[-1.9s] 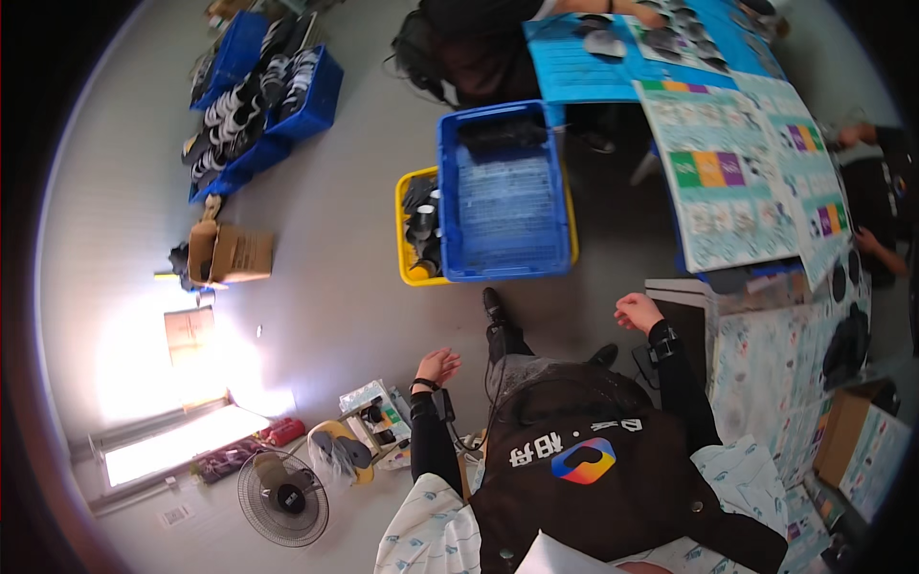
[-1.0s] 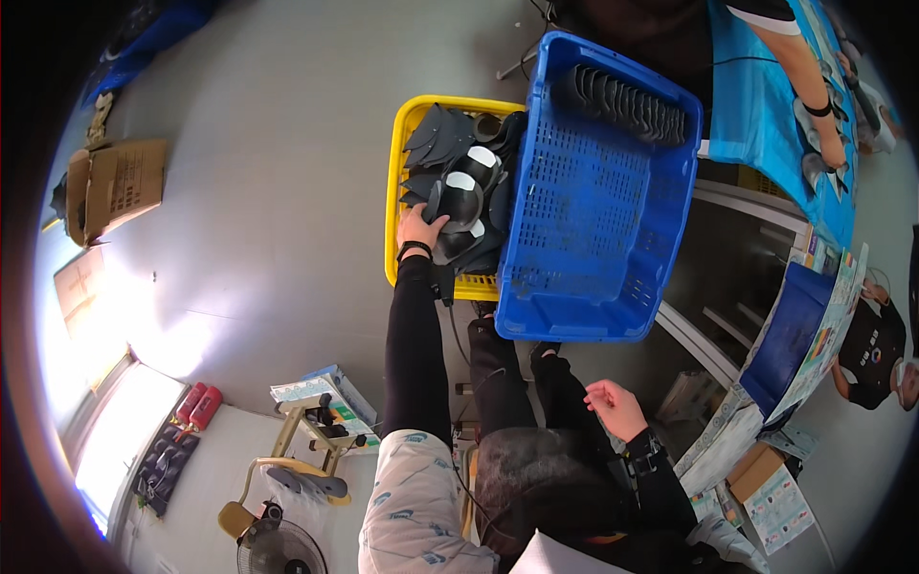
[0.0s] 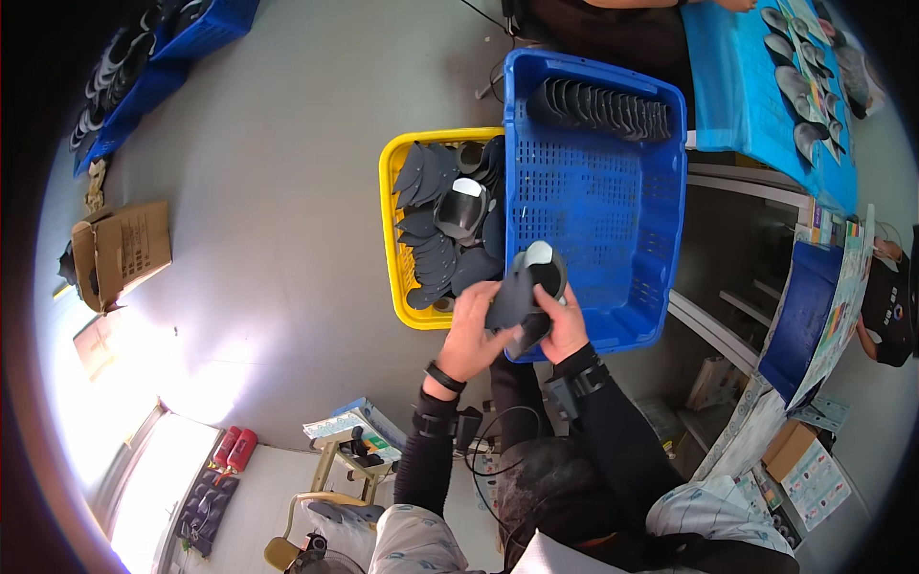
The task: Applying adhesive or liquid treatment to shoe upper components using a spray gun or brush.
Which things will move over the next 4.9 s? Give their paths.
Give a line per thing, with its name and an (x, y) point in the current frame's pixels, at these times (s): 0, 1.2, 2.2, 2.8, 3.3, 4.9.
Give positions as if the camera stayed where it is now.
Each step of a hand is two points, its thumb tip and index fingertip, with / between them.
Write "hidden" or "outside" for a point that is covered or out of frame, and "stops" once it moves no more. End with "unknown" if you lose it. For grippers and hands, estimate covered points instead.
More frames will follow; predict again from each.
large stack of black shoe heel pieces: (527, 296) (600, 351) (757, 500) (759, 473) (783, 400) (790, 361)
small stack of black shoe heel pieces: (461, 210) (466, 205) (738, 440) (760, 354) (786, 383) (786, 383)
left hand: (514, 327)/(500, 282) (464, 214)/(446, 203) (726, 436)/(730, 422) (762, 355)/(757, 329) (777, 395)/(771, 397) (772, 404)/(770, 400)
right hand: (538, 285)/(541, 262) (614, 331)/(605, 307) (764, 493)/(767, 475) (755, 474)/(760, 459) (785, 408)/(786, 401) (791, 370)/(789, 370)

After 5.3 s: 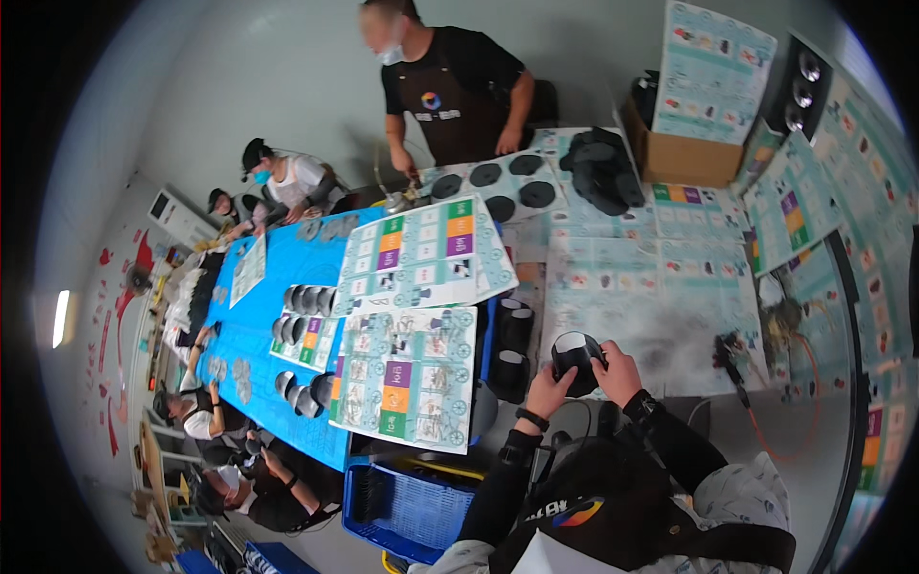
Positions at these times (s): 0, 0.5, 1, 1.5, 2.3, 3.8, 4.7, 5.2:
single black heel piece with white patch: (577, 363) (528, 421) (608, 374) (631, 368) (633, 361) (634, 360) (649, 352) (646, 353)
spray gun with orange hose: (727, 359) (727, 359) (725, 352) (729, 352) (711, 353) stops
left hand: (572, 365)/(561, 366) (516, 426)/(516, 421) (589, 374)/(578, 376) (618, 369)/(612, 364) (617, 356)/(613, 355) (622, 358)/(616, 353) (639, 347)/(634, 344) (642, 351)/(633, 347)
right hand: (592, 358)/(602, 347) (748, 421)/(749, 422) (722, 372)/(732, 348) (727, 361)/(731, 344) (714, 362)/(706, 352) stops

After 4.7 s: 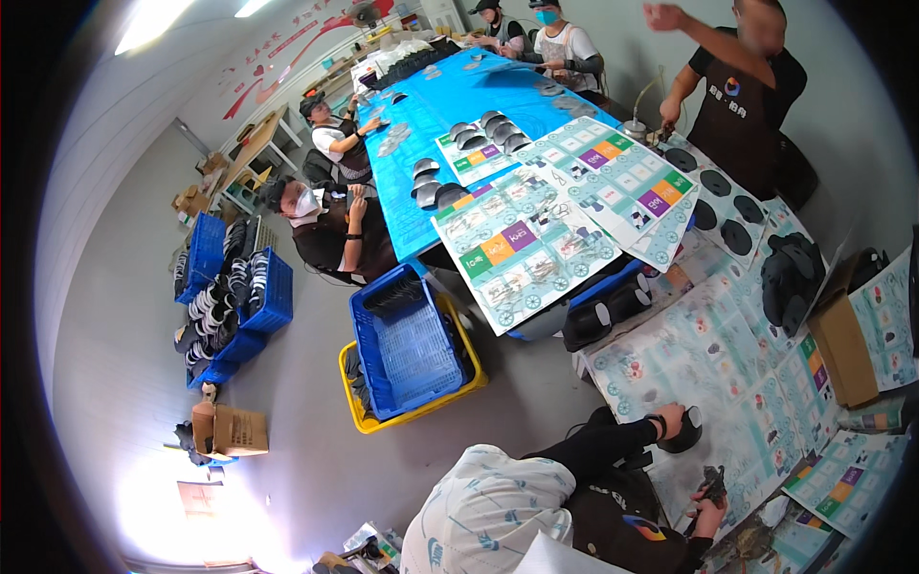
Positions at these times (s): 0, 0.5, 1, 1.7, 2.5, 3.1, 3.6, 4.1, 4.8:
spray gun with orange hose: (712, 485) (708, 484) (705, 486) (699, 470) (700, 470) (688, 454) (696, 435) (688, 410) (690, 426)
left hand: (680, 418)/(679, 411) (677, 423)/(676, 413) (638, 402)/(629, 372) (331, 358)/(292, 341) (329, 370)/(311, 364) (455, 431)/(450, 424) (437, 485)/(434, 488) (402, 462)/(382, 453) (333, 423)/(355, 402)
right hand: (703, 499)/(708, 486) (701, 499)/(706, 486) (697, 499)/(701, 485) (693, 487)/(695, 473) (693, 486)/(695, 472) (683, 468)/(684, 454) (689, 446)/(690, 437) (682, 418)/(681, 412) (681, 442)/(689, 425)

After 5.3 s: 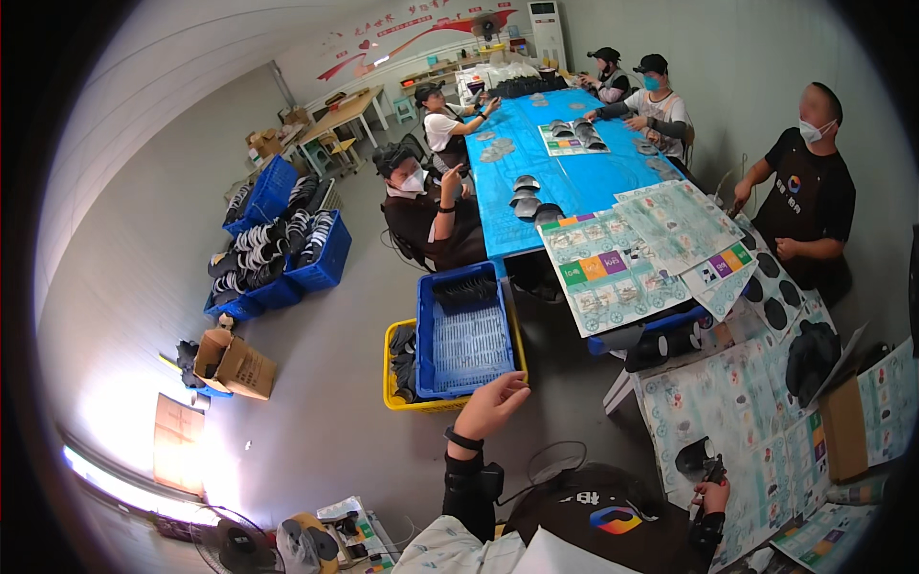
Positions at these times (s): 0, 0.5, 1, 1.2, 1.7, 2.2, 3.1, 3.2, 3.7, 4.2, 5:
spray gun with orange hose: (712, 471) (713, 476) (713, 476) (713, 474) (712, 475) (710, 476) (710, 476) (711, 477) (700, 511) (708, 522) (712, 500)
left hand: (524, 389)/(521, 370) (536, 391)/(533, 375) (537, 394)/(535, 379) (538, 395)/(535, 379) (542, 396)/(539, 381) (544, 400)/(542, 385) (511, 418)/(502, 354) (533, 445)/(471, 334) (592, 445)/(592, 432) (673, 449)/(679, 436) (514, 421)/(517, 410)
right hand: (704, 483)/(708, 475) (703, 488)/(708, 480) (703, 486)/(708, 478) (703, 486)/(707, 478) (700, 487)/(706, 479) (699, 490)/(707, 480) (704, 488)/(706, 479) (704, 490)/(707, 481) (690, 520)/(696, 513) (697, 528)/(703, 519) (712, 523)/(717, 516)

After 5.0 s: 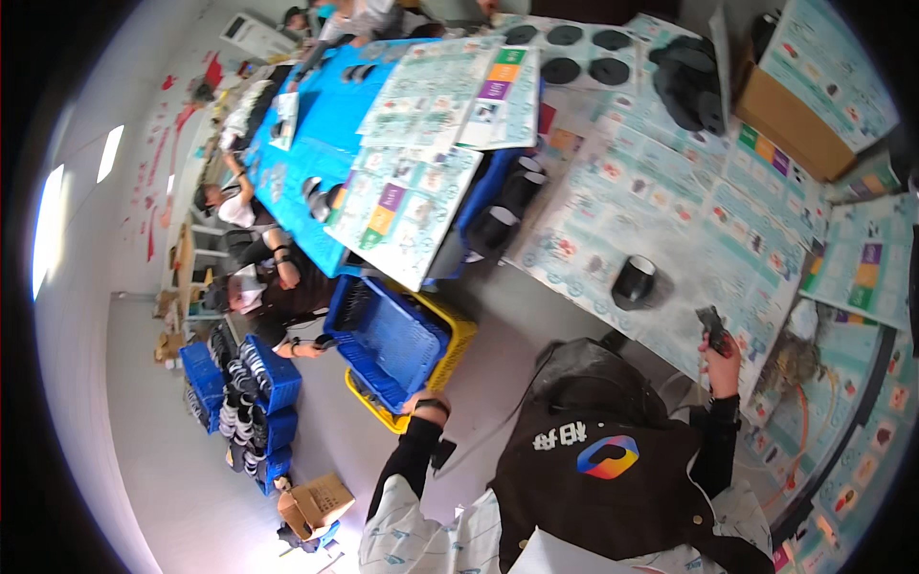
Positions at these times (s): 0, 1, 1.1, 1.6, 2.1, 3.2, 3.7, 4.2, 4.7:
single black heel piece with white patch: (633, 281) (633, 281) (633, 281) (633, 281) (633, 281) (633, 281) (661, 286) (664, 289) (669, 290)
spray gun with orange hose: (712, 329) (718, 289) (691, 287) (678, 270) (704, 294) (713, 343) (691, 315) (686, 296) (695, 295)
left hand: (473, 373)/(471, 360) (396, 519)/(411, 529) outside (432, 566)/(439, 564) (399, 556)/(403, 556) (509, 351)/(500, 352) (643, 277)/(643, 266) (649, 280)/(650, 275) (652, 281)/(655, 275)
right hand: (727, 355)/(730, 343) (706, 304)/(704, 302) (698, 301)/(693, 299) (685, 287)/(681, 284) (701, 304)/(702, 300) (704, 355)/(707, 347) (690, 332)/(691, 324) (688, 309)/(693, 302) (695, 305)/(698, 299)

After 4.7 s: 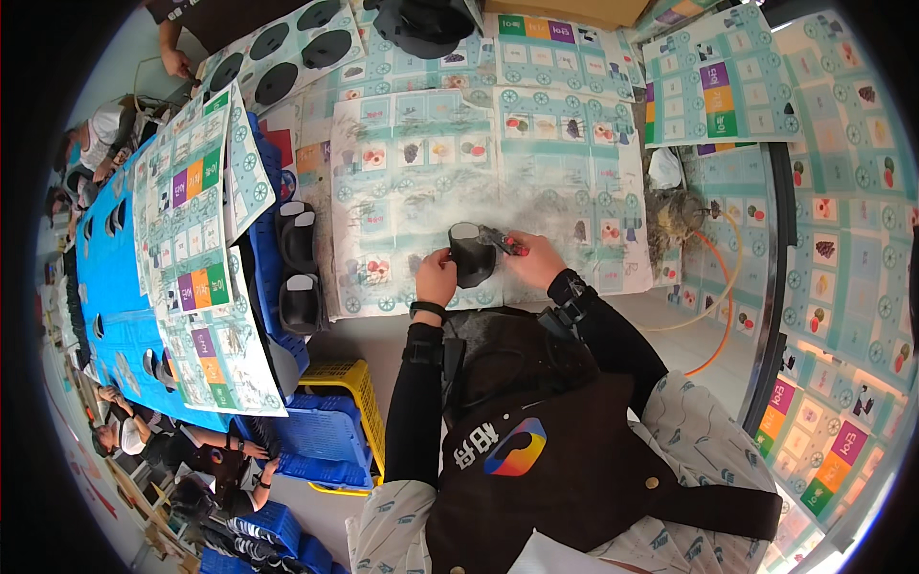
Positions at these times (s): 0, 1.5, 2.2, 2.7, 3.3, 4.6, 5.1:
single black heel piece with white patch: (471, 254) (471, 253) (467, 254) (460, 257) (460, 257) (210, 375) (216, 375)
spray gun with orange hose: (500, 241) (497, 280) (498, 248) (481, 244) (472, 262) (572, 256) (539, 263)
left hand: (449, 257)/(447, 246) (449, 260)/(446, 248) (450, 253)/(441, 248) (431, 254)/(427, 249) (413, 254)/(412, 249) (192, 386)/(195, 389) (201, 387)/(204, 390)
right hand: (508, 251)/(506, 241) (512, 286)/(503, 274) (506, 268)/(500, 261) (482, 254)/(479, 245) (476, 270)/(470, 259) (577, 275)/(566, 261) (547, 285)/(540, 271)

